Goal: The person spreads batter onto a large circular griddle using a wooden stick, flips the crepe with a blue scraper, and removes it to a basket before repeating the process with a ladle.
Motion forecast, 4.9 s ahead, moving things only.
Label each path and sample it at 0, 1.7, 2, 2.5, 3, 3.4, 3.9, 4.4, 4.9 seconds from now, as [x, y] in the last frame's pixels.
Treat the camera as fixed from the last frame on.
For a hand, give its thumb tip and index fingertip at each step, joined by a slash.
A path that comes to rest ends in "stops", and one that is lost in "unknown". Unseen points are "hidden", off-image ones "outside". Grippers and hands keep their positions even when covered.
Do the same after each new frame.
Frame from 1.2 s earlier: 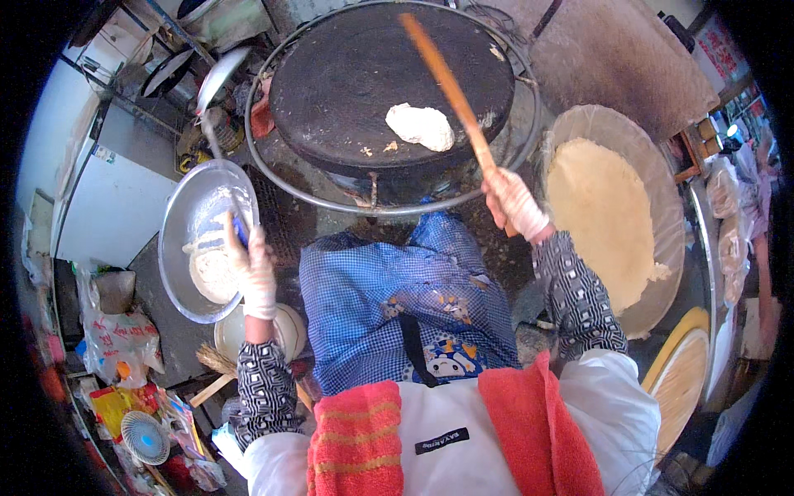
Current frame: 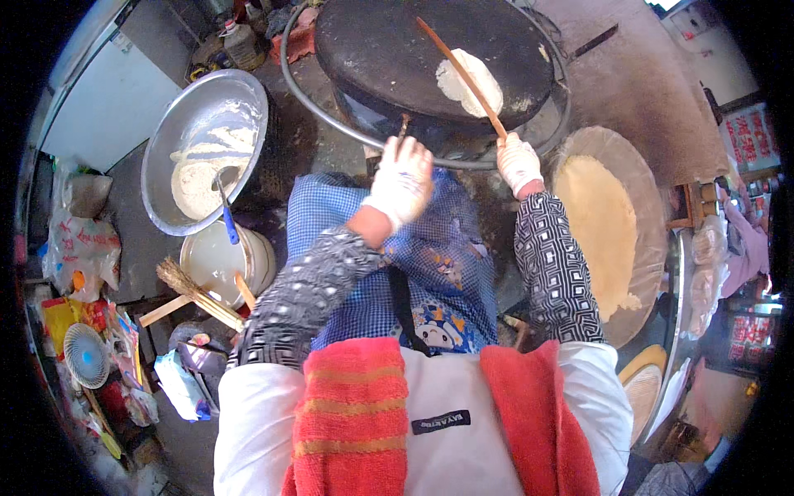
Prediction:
long flat wooden stick: [463, 78] [471, 72] [469, 70] [495, 74] [473, 77] [491, 78] [457, 88] [486, 65] [505, 72]
lump of pale dough: [470, 83] [491, 73] [493, 72] [503, 73] [498, 72] [495, 71] [495, 73] [497, 68] [507, 69]
left hand: [423, 181]/[422, 151] [378, 166]/[369, 137] [361, 162]/[348, 135] [423, 186]/[417, 151] [393, 173]/[383, 143] [364, 159]/[351, 131] [386, 162]/[375, 136] [380, 165]/[372, 140] [359, 142]/[353, 129]
right hand: [497, 139]/[505, 144] [509, 134]/[518, 139] [504, 135]/[509, 141] [526, 133]/[532, 140] [516, 140]/[521, 143] [527, 143]/[532, 149] [508, 145]/[516, 149] [517, 123]/[523, 131] [539, 131]/[546, 135]

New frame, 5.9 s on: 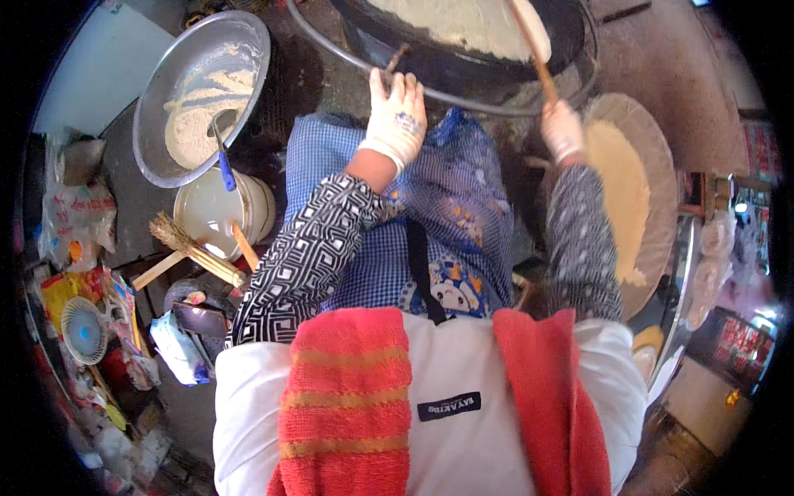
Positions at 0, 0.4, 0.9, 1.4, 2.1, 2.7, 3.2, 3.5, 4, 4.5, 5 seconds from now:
long flat wooden stick: [530, 43] [533, 41] [544, 39] [481, 25] [513, 33] [487, 37] [522, 26] [535, 30] [532, 19] [515, 20] [531, 24]
large round griddle with metal ring rail: [457, 12] [458, 11] [460, 3] outside outside outside outside outside outside outside outside
left hand: [416, 113]/[416, 81] [401, 110]/[396, 77] [382, 93]/[372, 66] [376, 82]/[363, 61] [368, 103]/[360, 73] [392, 107]/[388, 78] [392, 110]/[387, 80] [391, 96]/[383, 83] [372, 74]/[369, 61] [457, 115]/[451, 114] [407, 103]/[406, 79]
right hand: [545, 103]/[549, 111] [550, 88]/[553, 97] [564, 90]/[568, 97] [534, 95]/[542, 100] [534, 94]/[537, 99] [527, 106]/[532, 112] [548, 91]/[552, 98] [561, 96]/[566, 97] [566, 85]/[569, 86] [552, 86]/[558, 90] [557, 85]/[565, 94]

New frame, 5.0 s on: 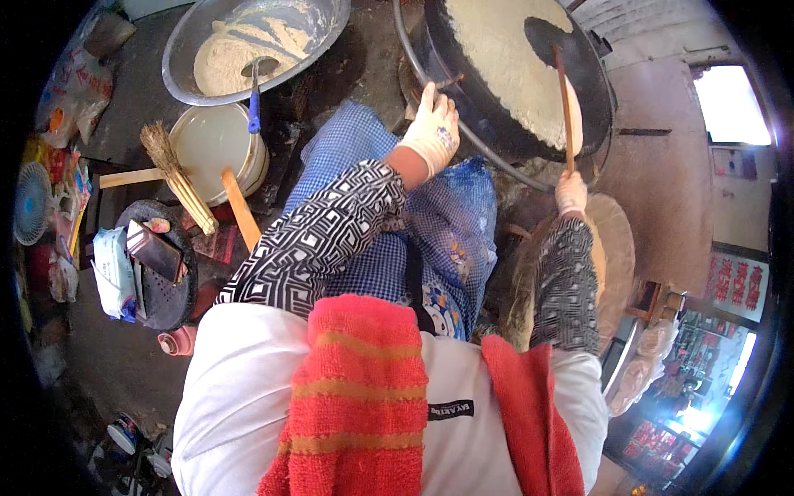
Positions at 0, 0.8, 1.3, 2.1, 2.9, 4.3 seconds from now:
long flat wooden stick: [566, 112] [555, 99] [566, 119] [535, 92] [565, 120] [557, 114]
large round griddle with metal ring rail: [527, 60] [524, 65] [532, 70] [542, 57] [555, 63] [533, 52]
lump of pale dough: [572, 117] [563, 108] [571, 117] [560, 104] [570, 114] [564, 109]
left hand: [444, 132]/[451, 112] [428, 102]/[429, 83] [455, 144]/[466, 122] [408, 119]/[415, 87] [453, 162]/[464, 127] [423, 102]/[425, 71]
right hand: [565, 169]/[567, 179] [554, 166]/[560, 172] [562, 180]/[566, 187] [541, 161]/[543, 167] [559, 174]/[557, 179] [552, 175]/[555, 180]

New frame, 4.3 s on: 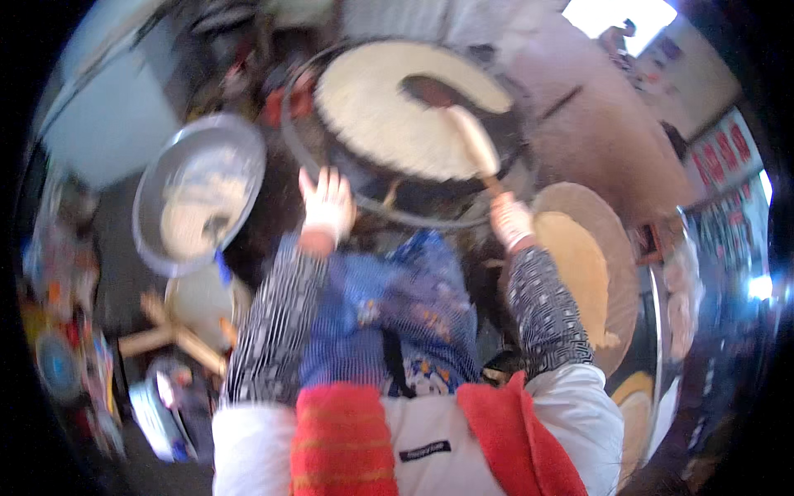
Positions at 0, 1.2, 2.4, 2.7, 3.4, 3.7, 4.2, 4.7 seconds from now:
long flat wooden stick: [471, 146] [474, 142] [479, 150] [483, 146] [475, 144] [472, 147] [458, 199] [454, 167]
large round griddle with metal ring rail: [417, 109] [428, 112] [416, 120] [417, 128] [413, 123] stops
lump of pale dough: [475, 139] [480, 141] [482, 146] [483, 141] [478, 139] [473, 142] [442, 140] [432, 128]
left hand: [351, 204]/[341, 177] [351, 221]/[342, 191] [374, 229]/[368, 201] [359, 209]/[353, 189] [411, 231]/[402, 205] [385, 218]/[383, 197] [332, 201]/[330, 178] [397, 229]/[395, 201]
right hand: [496, 202]/[501, 205] [496, 193]/[502, 200] [497, 213]/[505, 215] [507, 200]/[516, 203] [502, 198]/[511, 203] [499, 204]/[506, 210] [506, 277]/[511, 275] [498, 232]/[505, 232]

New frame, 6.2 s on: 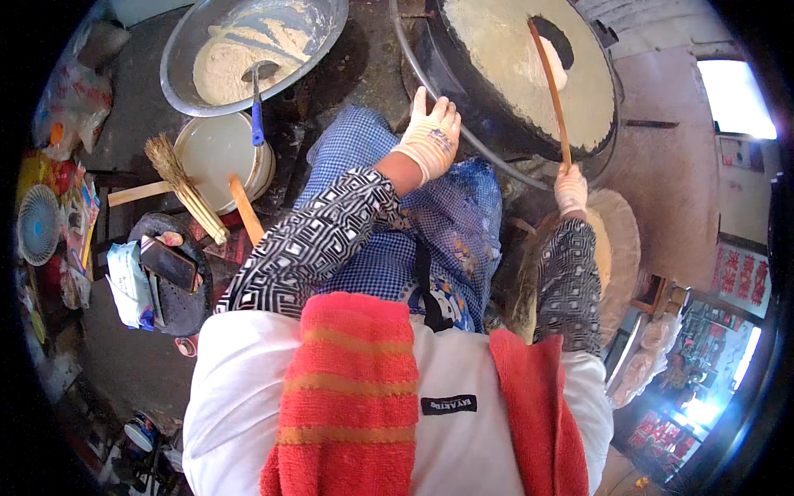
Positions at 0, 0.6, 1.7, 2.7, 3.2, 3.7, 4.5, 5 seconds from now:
long flat wooden stick: [553, 94] [554, 96] [544, 91] [533, 91] [563, 101] [546, 97] [558, 82] [565, 115]
large round griddle with metal ring rail: [528, 64] [529, 51] [531, 49] [531, 49] [526, 57] [525, 60] [513, 59] [524, 54]
lump of pale dough: [551, 63] [557, 64] [558, 56] [577, 66] [580, 67] [576, 66] [577, 65] [590, 60]
left hand: [450, 143]/[455, 113] [419, 117]/[424, 86] [425, 142]/[429, 104] [433, 117]/[456, 93] [422, 130]/[424, 114] [441, 145]/[440, 129] [377, 51]/[376, 51] [395, 95]/[389, 95]
right hand: [560, 163]/[566, 170] [559, 164]/[565, 170] [551, 160]/[554, 165] [536, 160]/[533, 163] [563, 161]/[564, 168] [557, 167]/[560, 172] [560, 145]/[557, 151] [550, 158]/[549, 148]

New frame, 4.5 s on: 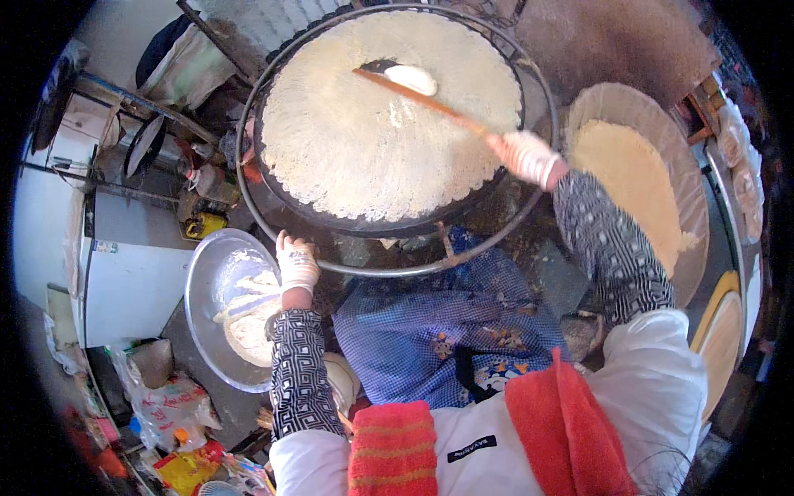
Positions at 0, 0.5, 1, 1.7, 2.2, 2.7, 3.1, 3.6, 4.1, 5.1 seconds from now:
long flat wooden stick: [428, 102] [461, 131] [411, 135] [460, 169] [427, 186] [404, 175] [453, 139] [467, 147] [400, 167] [351, 164]
metal ladle with blue handle: [287, 356] [287, 356] [287, 356] [281, 360] [255, 283] [384, 171] [300, 265] [282, 351] [277, 327] [280, 346]
lump of pale dough: [412, 81] [403, 77] [363, 89] [372, 114] [385, 107] [372, 115] [285, 187] [271, 323] hidden hidden
left hand: [311, 252]/[311, 250] [355, 267]/[352, 270] [468, 319]/[455, 288] [308, 377]/[286, 369] [293, 317]/[268, 298] [426, 204]/[395, 185] [299, 310]/[316, 287] [293, 360]/[295, 358] [293, 328]/[267, 315] [395, 262]/[384, 258]
right hand: [493, 147]/[500, 149] [494, 185]/[487, 170] [446, 189]/[441, 171] [469, 240]/[467, 219] [451, 255]/[447, 236] [434, 255]/[426, 241] [498, 226]/[490, 207] [525, 226]/[516, 209] [463, 246]/[457, 215] [419, 232]/[410, 208]

